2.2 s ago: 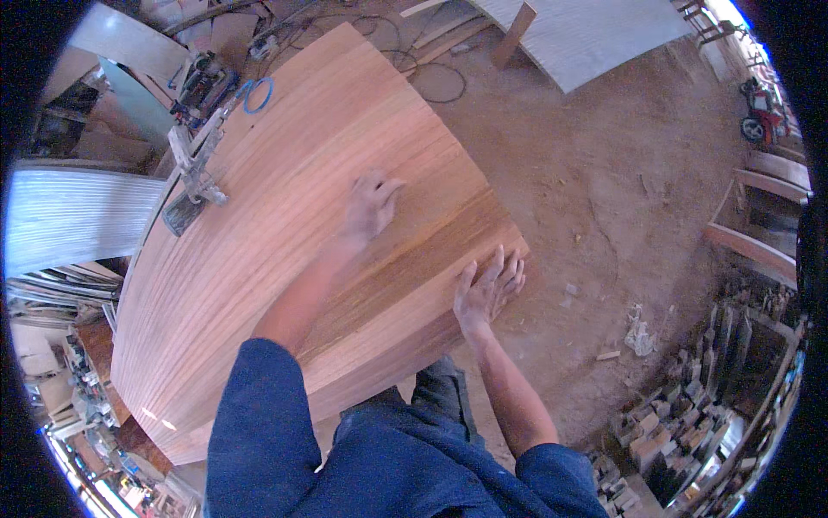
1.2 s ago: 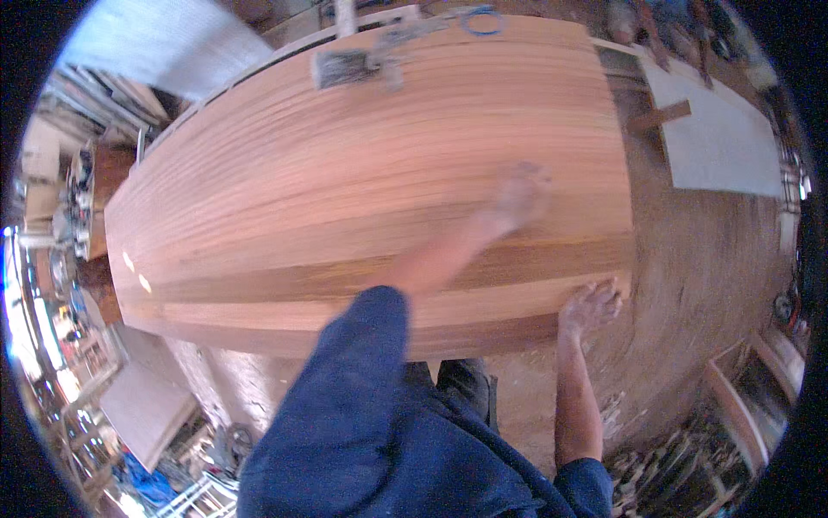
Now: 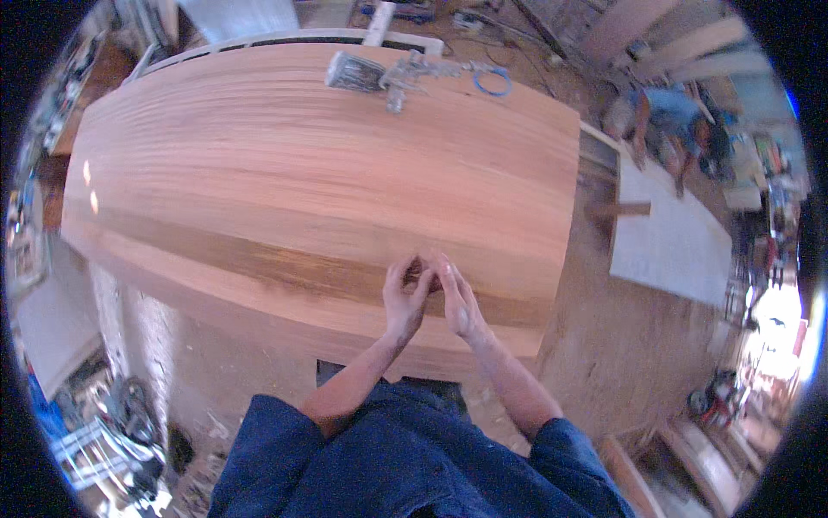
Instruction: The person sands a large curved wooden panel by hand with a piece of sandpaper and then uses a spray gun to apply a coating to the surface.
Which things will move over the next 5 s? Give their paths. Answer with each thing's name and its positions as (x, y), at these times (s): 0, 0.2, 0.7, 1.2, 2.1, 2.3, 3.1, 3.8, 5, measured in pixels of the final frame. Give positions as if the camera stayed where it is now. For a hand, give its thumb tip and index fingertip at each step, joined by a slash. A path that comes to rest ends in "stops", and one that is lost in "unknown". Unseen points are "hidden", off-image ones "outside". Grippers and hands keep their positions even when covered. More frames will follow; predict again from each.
metal spray gun with paint cup and blue hose: (393, 78) (393, 78) (395, 87) (461, 154) (604, 230) (609, 268) (615, 246) (318, 161) (214, 173)
small folded brown sandpaper: (417, 273) (382, 277) (412, 274) (394, 252) hidden hidden hidden hidden hidden
left hand: (429, 273)/(417, 257) (400, 267)/(392, 263) (422, 279)/(420, 264) (411, 254)/(406, 244) (560, 278)/(546, 271) (551, 277)/(534, 272) (536, 297)/(514, 293) (480, 337)/(457, 342) (482, 328)/(465, 325)
right hand: (449, 267)/(437, 251) (421, 193)/(422, 173) (435, 150)/(427, 132) (517, 175)/(494, 160) (614, 242)/(600, 236) (611, 273)/(605, 262) (629, 249)/(619, 238) (438, 192)/(401, 162) (258, 215)/(265, 202)

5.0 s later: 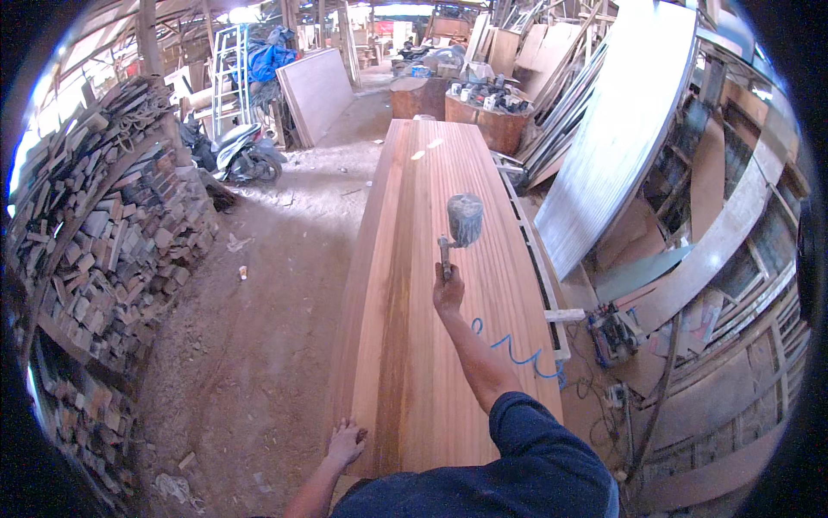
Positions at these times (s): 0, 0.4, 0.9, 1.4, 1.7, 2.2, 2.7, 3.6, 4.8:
metal spray gun with paint cup and blue hose: (454, 240) (473, 174) (491, 94) (481, 90) (474, 82) (475, 96) (472, 100) (475, 174) (410, 376)
left hand: (364, 442)/(364, 430) (366, 441)/(363, 429) (365, 440)/(361, 430) (362, 440)/(356, 430) (365, 437)/(360, 429) (364, 439)/(354, 424) (363, 437)/(357, 426) (411, 442)/(411, 429) (401, 451)/(392, 432)
right hand: (438, 264)/(443, 269) (453, 193)/(459, 201) (475, 109)/(488, 120) (464, 104)/(476, 116) (461, 93)/(475, 109) (460, 112)/(470, 125) (455, 122)/(469, 132) (465, 199)/(476, 209) (421, 400)/(427, 397)

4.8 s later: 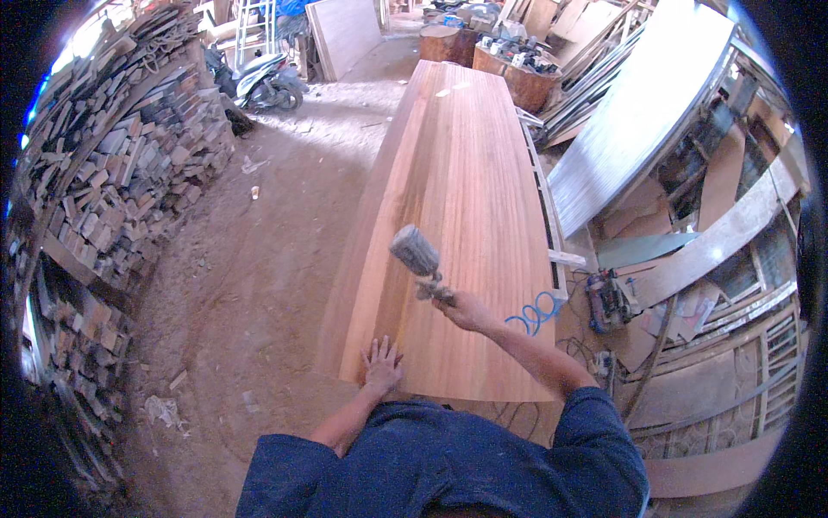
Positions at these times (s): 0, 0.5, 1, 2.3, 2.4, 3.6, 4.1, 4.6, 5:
metal spray gun with paint cup and blue hose: (426, 272) (450, 326) (474, 339) (515, 293) (516, 293) (529, 293) stops
small folded brown sandpaper: hidden hidden hidden hidden hidden (442, 371) (371, 373) (372, 395) (386, 410)
left hand: (401, 364)/(395, 343) (420, 383)/(425, 362) (428, 391)/(436, 371) (428, 390)/(433, 372) (427, 390)/(433, 372) (445, 368)/(439, 363) (364, 362)/(373, 387) (364, 394)/(369, 392) (378, 409)/(382, 407)
right hand: (432, 299)/(437, 300) (458, 353)/(450, 346) (479, 369)/(482, 368) (523, 315)/(526, 307) (523, 314)/(527, 307) (442, 379)/(442, 373) (371, 364)/(379, 357) (369, 399)/(380, 393) (381, 412)/(383, 412)

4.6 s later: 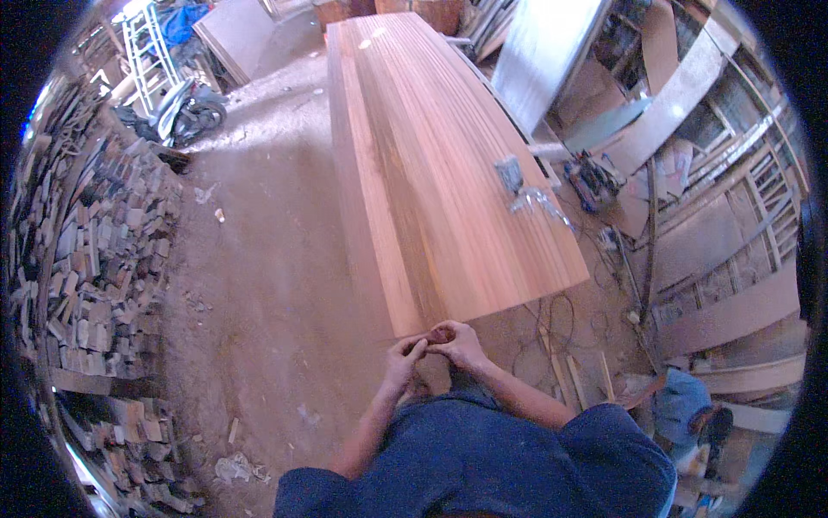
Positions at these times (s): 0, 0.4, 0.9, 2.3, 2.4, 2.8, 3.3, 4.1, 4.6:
small folded brown sandpaper: (431, 339) (450, 346) (498, 306) (428, 124) (430, 124) (481, 255) (442, 154) (435, 153) (451, 193)
left hand: (424, 341)/(426, 338) (443, 349)/(445, 346) (409, 302)/(403, 297) (381, 204)/(365, 193) (383, 202)/(367, 191) (380, 201)/(365, 189) (380, 204)/(365, 193) (380, 207)/(365, 196) unknown
right hand: (430, 344)/(436, 333) (448, 350)/(449, 350) (493, 303)/(496, 303) (427, 125)/(430, 127) (428, 129)/(431, 130) (473, 249)/(476, 248) (436, 153)/(438, 156) (429, 151)/(431, 153) (442, 188)/(445, 189)

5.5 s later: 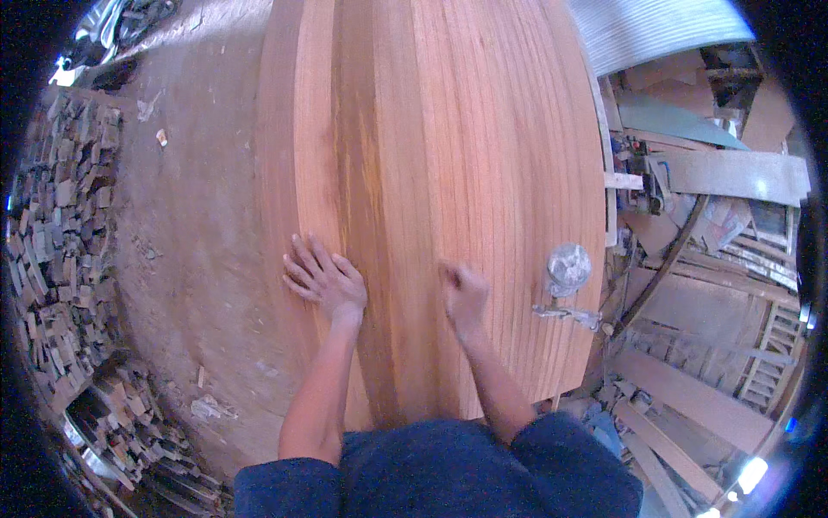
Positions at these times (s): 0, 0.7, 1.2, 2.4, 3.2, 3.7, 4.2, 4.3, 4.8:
small folded brown sandpaper: (453, 276) (444, 62) (446, 170) (451, 236) outside (423, 112) outside (408, 44) (420, 63)
left hand: (332, 257)/(308, 235) (335, 266)/(310, 242) (334, 261)/(309, 240) (367, 302)/(353, 257) outside outside outside unknown
right hand: (446, 272)/(444, 262) (427, 67)/(429, 64) (438, 170)/(436, 166) (453, 234)/(453, 228) outside (416, 113)/(422, 101) (393, 12)/(402, 3) (400, 51)/(412, 39) (414, 64)/(426, 58)

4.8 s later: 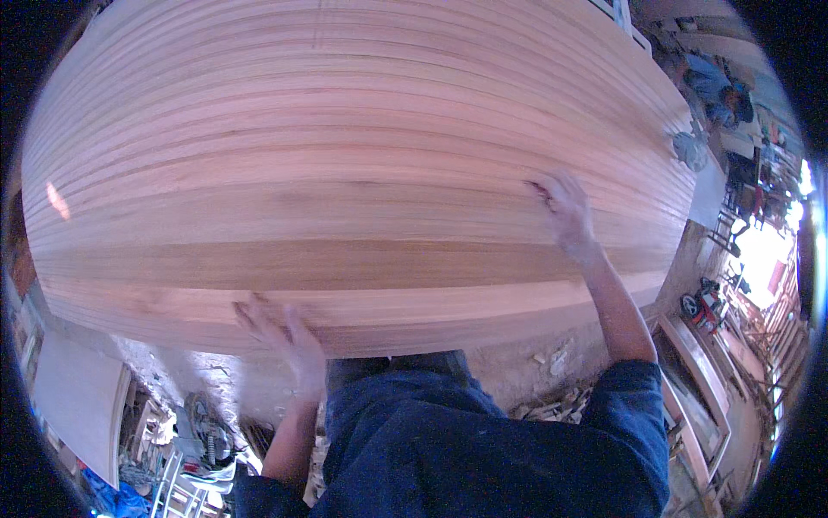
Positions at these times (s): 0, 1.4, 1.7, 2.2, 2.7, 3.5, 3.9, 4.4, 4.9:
small folded brown sandpaper: (540, 192) (430, 190) (116, 186) (288, 183) (281, 183) (170, 191) (149, 200) (58, 207) (40, 209)
left hand: (284, 295)/(242, 290) (146, 199)/(127, 214) (127, 246)/(118, 227) (97, 238)/(86, 228) (103, 239)/(89, 230) (110, 240)/(95, 230) (113, 242)/(101, 228) (68, 267)/(63, 261) (37, 258)/(42, 256)
right hand: (533, 196)/(531, 181) (421, 188)/(412, 175) (125, 211)/(111, 200) (293, 187)/(268, 163) (266, 172)/(261, 170) (165, 196)/(163, 184) (154, 199)/(142, 190) (58, 210)/(57, 205) (41, 211)/(40, 208)

